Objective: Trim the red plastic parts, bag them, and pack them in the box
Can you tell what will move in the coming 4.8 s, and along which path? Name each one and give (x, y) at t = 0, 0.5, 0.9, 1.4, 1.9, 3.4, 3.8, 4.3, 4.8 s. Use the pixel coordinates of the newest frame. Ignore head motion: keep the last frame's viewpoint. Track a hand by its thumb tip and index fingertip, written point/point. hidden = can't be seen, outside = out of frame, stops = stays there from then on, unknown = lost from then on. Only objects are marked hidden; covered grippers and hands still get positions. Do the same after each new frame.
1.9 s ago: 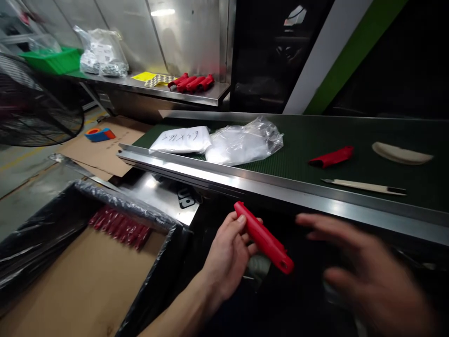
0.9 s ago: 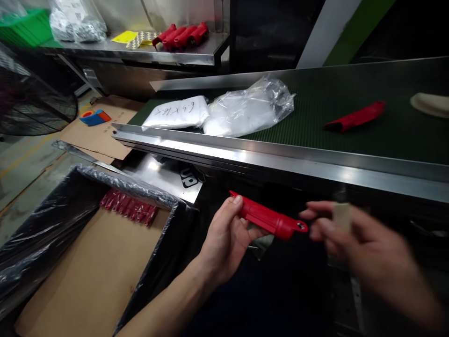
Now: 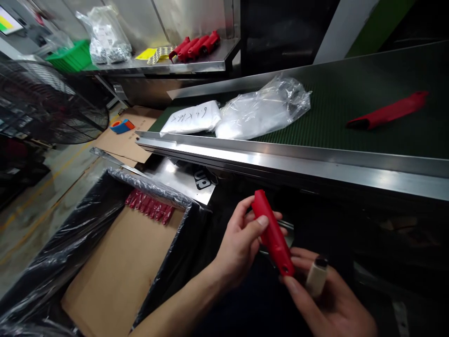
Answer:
red plastic housing part: (273, 233) (273, 253) (273, 257) (274, 261) (274, 261) (255, 223) (261, 228) (273, 258) (271, 261)
cream-handled trimming knife: (317, 277) (333, 231) (322, 219) (321, 220) (321, 225) hidden (310, 254) (325, 230) (324, 225)
left hand: (267, 217)/(262, 200) (278, 231)/(279, 211) (279, 235)/(282, 215) (282, 239)/(285, 216) (277, 229)/(289, 217) (255, 197)/(263, 186) (259, 203)/(268, 193) (292, 247)/(287, 223) (311, 276)/(289, 236)
right hand: (288, 280)/(288, 266) (330, 242)/(316, 220) (317, 238)/(304, 210) (335, 236)/(307, 214) (332, 244)/(303, 221) unknown

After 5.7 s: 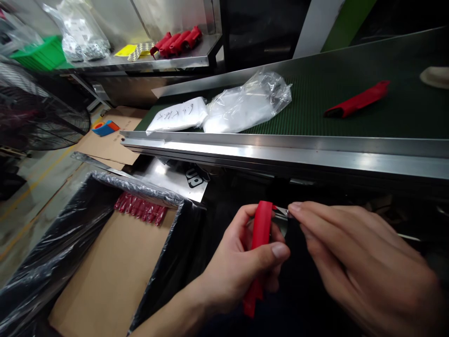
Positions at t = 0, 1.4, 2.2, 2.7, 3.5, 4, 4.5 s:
red plastic housing part: (258, 255) (254, 268) (249, 283) (247, 283) (251, 276) (249, 226) (248, 205)
cream-handled trimming knife: (337, 223) (309, 226) (335, 224) (339, 221) (340, 244) (315, 253) (296, 260)
left hand: (292, 249)/(274, 217) (273, 250)/(278, 230) (254, 229)/(312, 257) (254, 229)/(316, 277) (264, 228)/(293, 311) (243, 192)/(275, 192) (236, 174)/(259, 167)
right hand: (312, 234)/(292, 214) (308, 248)/(289, 225) (326, 249)/(298, 233) (327, 251)/(293, 236) (292, 235)/(288, 237) unknown

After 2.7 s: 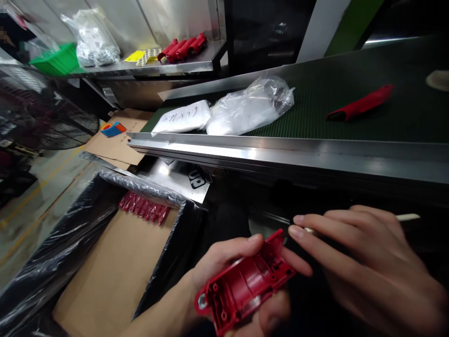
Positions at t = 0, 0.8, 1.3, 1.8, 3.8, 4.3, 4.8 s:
red plastic housing part: (246, 284) (249, 276) (249, 228) (249, 206) (306, 97) (310, 104) (310, 104)
red plastic housing part: (361, 104) (361, 104) (361, 104) (361, 104) outside (343, 151) (263, 224)
cream-handled trimming knife: (337, 223) (337, 245) (313, 254) (293, 261) hidden hidden hidden
left hand: (253, 229)/(313, 277) (263, 229)/(289, 311) (243, 193)/(275, 193) (236, 175)/(259, 169) (397, 87)/(427, 63) unknown
right hand: (325, 253)/(291, 237) (290, 235)/(286, 237) unknown

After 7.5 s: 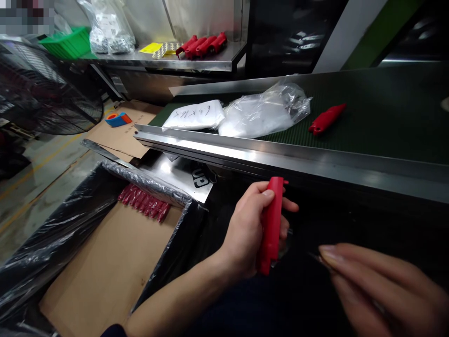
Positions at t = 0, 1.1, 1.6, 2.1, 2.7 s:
red plastic housing part: (271, 226) (280, 271) (277, 270) (293, 283) (282, 284)
cream-handled trimming knife: hidden (358, 231) (353, 243) (354, 231) (373, 245)
left hand: (274, 193)/(284, 194) (308, 249)/(299, 243) (294, 234)/(305, 240) (307, 262)/(322, 262) (284, 236)/(322, 257)

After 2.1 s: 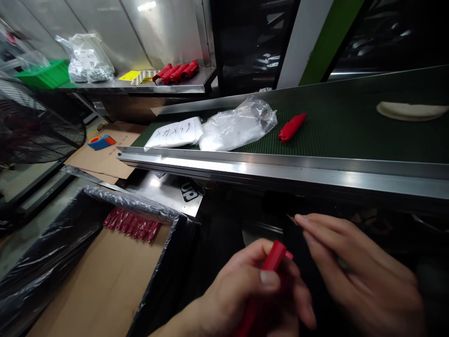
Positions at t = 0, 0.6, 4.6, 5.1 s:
red plastic housing part: (261, 290) (254, 292) hidden (275, 252)
cream-handled trimming knife: (312, 231) (327, 243) (361, 132) (361, 132)
left hand: (271, 267)/(287, 265) (256, 244)/(287, 261) unknown
right hand: (311, 245)/(296, 228) (305, 261)/(285, 244) unknown

